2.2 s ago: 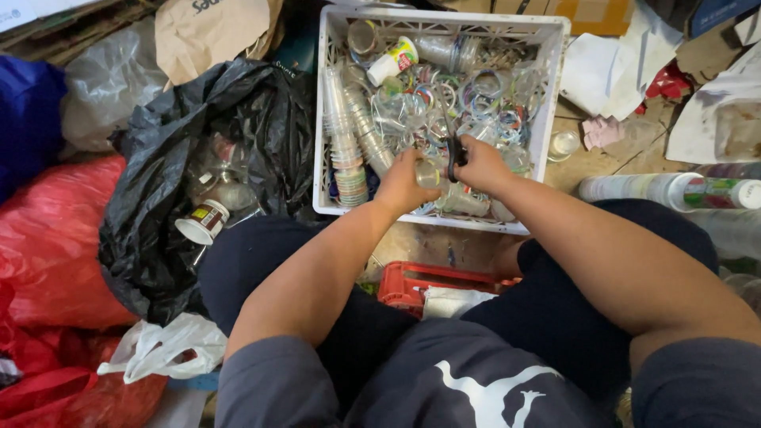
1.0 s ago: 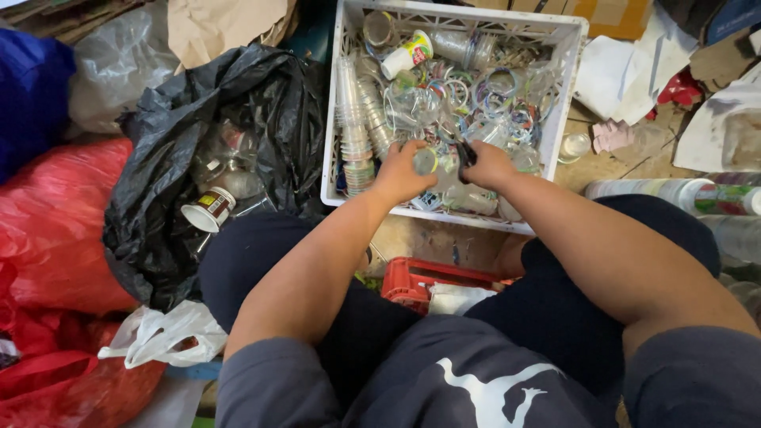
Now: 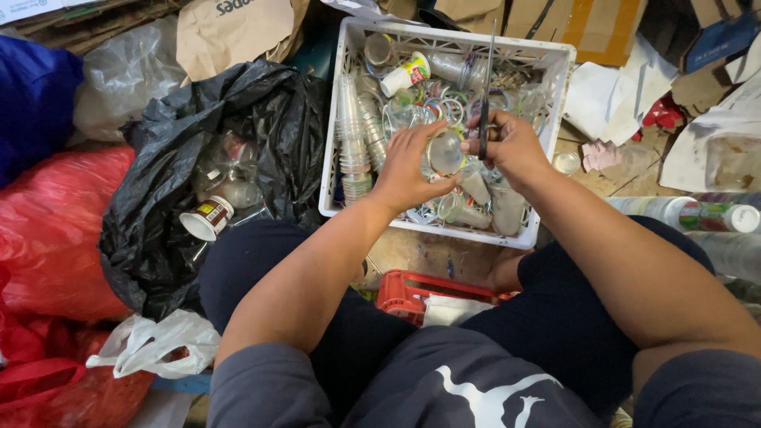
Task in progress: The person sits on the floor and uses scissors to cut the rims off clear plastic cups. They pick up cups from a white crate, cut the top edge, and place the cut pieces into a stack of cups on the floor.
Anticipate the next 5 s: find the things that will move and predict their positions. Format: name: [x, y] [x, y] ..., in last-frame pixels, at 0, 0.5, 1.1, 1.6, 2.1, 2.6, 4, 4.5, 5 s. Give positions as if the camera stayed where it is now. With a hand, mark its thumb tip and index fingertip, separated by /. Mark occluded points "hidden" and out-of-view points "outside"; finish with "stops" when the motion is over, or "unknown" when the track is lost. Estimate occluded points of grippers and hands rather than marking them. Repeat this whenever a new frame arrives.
black-handled scissors: [485, 107] [487, 109] [454, 168] [454, 166] [452, 162] [452, 162] [458, 161] stops
clear cup with yellow rim: [447, 153] [454, 160] [408, 119] [416, 131] stops
left hand: [458, 182]/[446, 123] [462, 188]/[451, 130] [433, 136]/[388, 102] [439, 149]/[400, 109] [446, 151]/[390, 119] [446, 153]/[387, 123] [432, 151]/[385, 120] [436, 153]/[395, 116] [430, 149]/[398, 101]
right hand: [462, 148]/[472, 126] [461, 145]/[474, 122] [445, 198]/[451, 182] [444, 194]/[453, 182] [443, 194]/[453, 180] [444, 192]/[456, 178] [454, 194]/[465, 180] stops

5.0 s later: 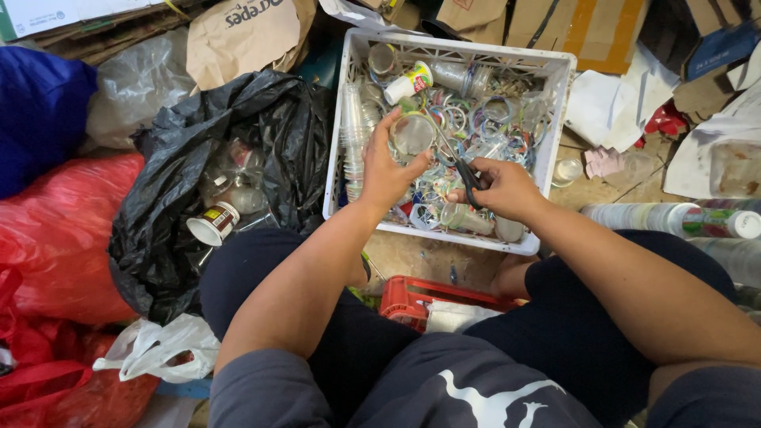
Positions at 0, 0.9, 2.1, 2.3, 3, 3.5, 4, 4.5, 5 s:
clear cup with yellow rim: [413, 136] [414, 146] [422, 135] [419, 137] [416, 141] [420, 142] [427, 145] [428, 139] [429, 138]
left hand: [430, 157]/[399, 111] [434, 163]/[408, 119] [440, 161]/[406, 115] [439, 163]/[403, 121] [433, 164]/[406, 119] [432, 168]/[411, 119] [435, 173]/[420, 122] [436, 169]/[414, 115] [437, 166]/[414, 118]

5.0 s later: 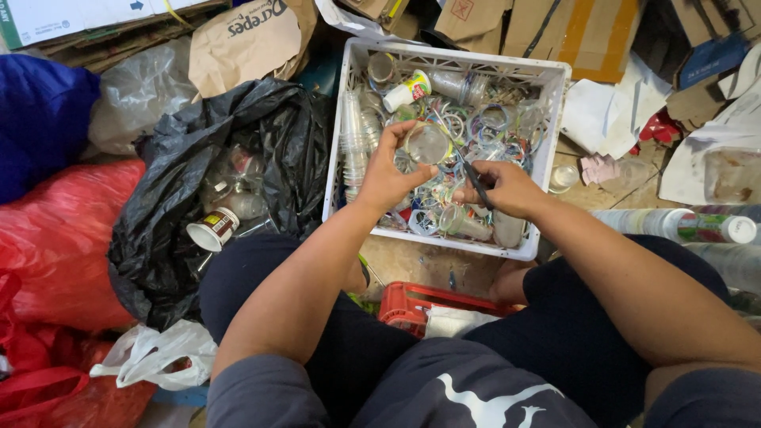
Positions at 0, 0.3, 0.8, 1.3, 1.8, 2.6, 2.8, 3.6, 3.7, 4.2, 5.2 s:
black-handled scissors: [468, 169] [469, 168] [471, 167] [474, 158] [494, 141] [465, 173] [465, 172] [462, 170] [462, 169] [465, 169] [520, 125]
clear cup with yellow rim: [428, 144] [426, 143] [420, 136] [421, 139] [458, 152] [425, 142] [425, 143] [421, 148] [425, 151] [420, 146] [455, 127]
left hand: [437, 172]/[414, 125] [437, 173]/[413, 123] [425, 161]/[405, 117] [417, 162]/[415, 119] [441, 170]/[442, 134] [450, 162]/[415, 118] [449, 165]/[414, 121] [448, 169]/[409, 128] [449, 171]/[410, 130] [440, 170]/[413, 121] [415, 108]/[440, 108]
right hand: [458, 197]/[472, 193] [459, 197]/[475, 192] [462, 198]/[477, 192] [463, 188]/[473, 182] [475, 159]/[487, 169] [450, 200]/[462, 191] [451, 200]/[464, 192] [450, 201]/[468, 194] [450, 201]/[466, 193] [457, 201]/[474, 193] [480, 151]/[495, 137]

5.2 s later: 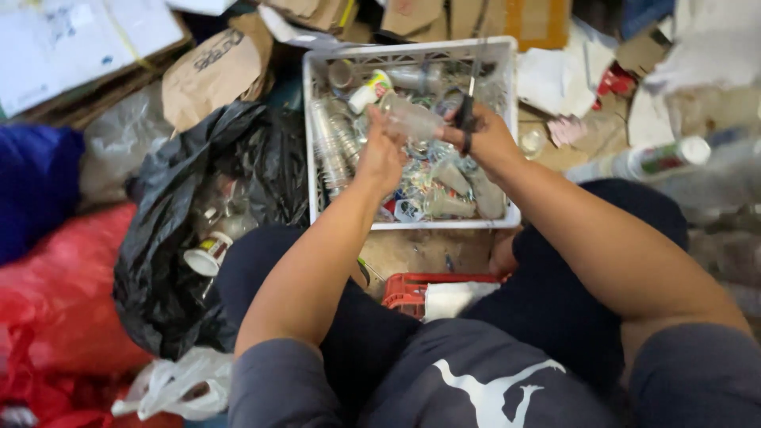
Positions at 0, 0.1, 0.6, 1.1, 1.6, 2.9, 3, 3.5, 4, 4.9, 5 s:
black-handled scissors: [468, 105] [482, 101] outside [713, 353] [671, 359] outside outside [556, 89] [523, 92] [531, 88] [532, 89]
clear cup with yellow rim: [411, 119] [424, 113] [718, 137] [730, 326] [649, 346] hidden hidden hidden hidden hidden hidden
small clear cup with greenish rim: [449, 204] [449, 204] [449, 204] [449, 204] [449, 204] [449, 204] [449, 204] [449, 204] [449, 204] [429, 207] [430, 206]
left hand: [371, 109]/[397, 105] [385, 105]/[409, 102] [535, 140]/[557, 111] [715, 254]/[726, 230] [684, 307]/[676, 295] [734, 262]/[750, 237] [719, 225]/[733, 178] [458, 184]/[448, 154] [416, 207]/[411, 196] [438, 219]/[416, 195] [438, 220]/[417, 195]
right hand: [437, 136]/[449, 121] [449, 127]/[463, 112] [751, 181]/outside [690, 367]/[716, 352] [653, 362]/[680, 367] [740, 302]/[750, 295] [723, 260]/[754, 237] [534, 93]/[521, 102] [505, 83]/[498, 99] [509, 89]/[504, 101] [509, 88]/[505, 100]

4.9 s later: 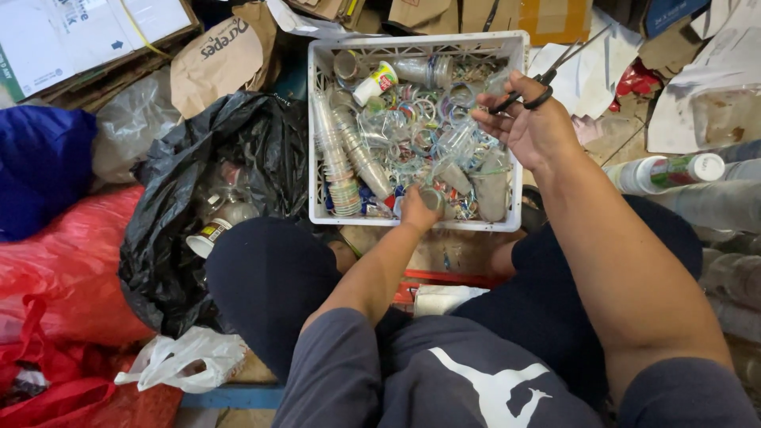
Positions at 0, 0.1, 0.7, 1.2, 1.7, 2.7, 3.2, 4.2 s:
black-handled scissors: [545, 77] [545, 78] [552, 77] [559, 80] [571, 67] [472, 86] [419, 157] [411, 168]
small clear cup with greenish rim: [433, 200] [434, 199] [441, 205] [421, 211] stops
clear cup with blue rim: [457, 141] [457, 141] [457, 141] [457, 141] [465, 122] [314, 132] [142, 99] [169, 115]
left hand: [443, 212]/[421, 186] [443, 213]/[423, 186] [439, 218]/[419, 194] [460, 175]/[437, 153] [463, 160]/[437, 132] [414, 177]/[387, 107] [379, 159]/[314, 104] [391, 165]/[328, 114]
right hand: [519, 78]/[513, 91] [520, 76]/[514, 90] [526, 77]/[519, 90] [529, 75]/[522, 89] [537, 66]/[529, 79] [425, 126]/[439, 109] [402, 197]/[404, 165] [401, 208]/[410, 192]

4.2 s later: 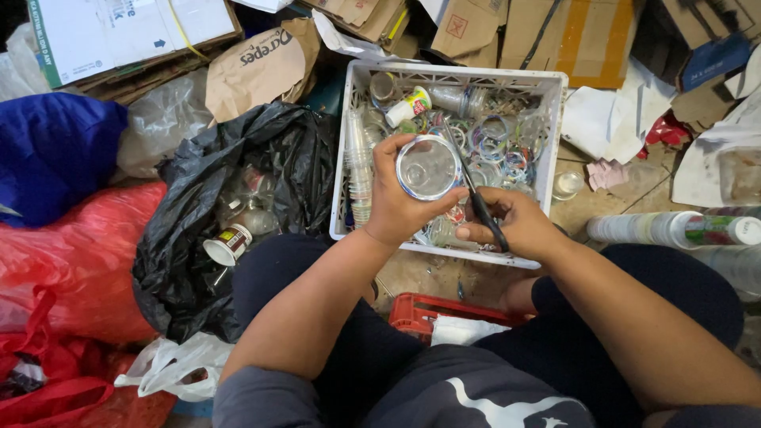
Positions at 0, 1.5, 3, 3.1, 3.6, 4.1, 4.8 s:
clear cup with blue rim: [428, 168] [430, 166] [443, 168] [443, 164] [437, 163] stops

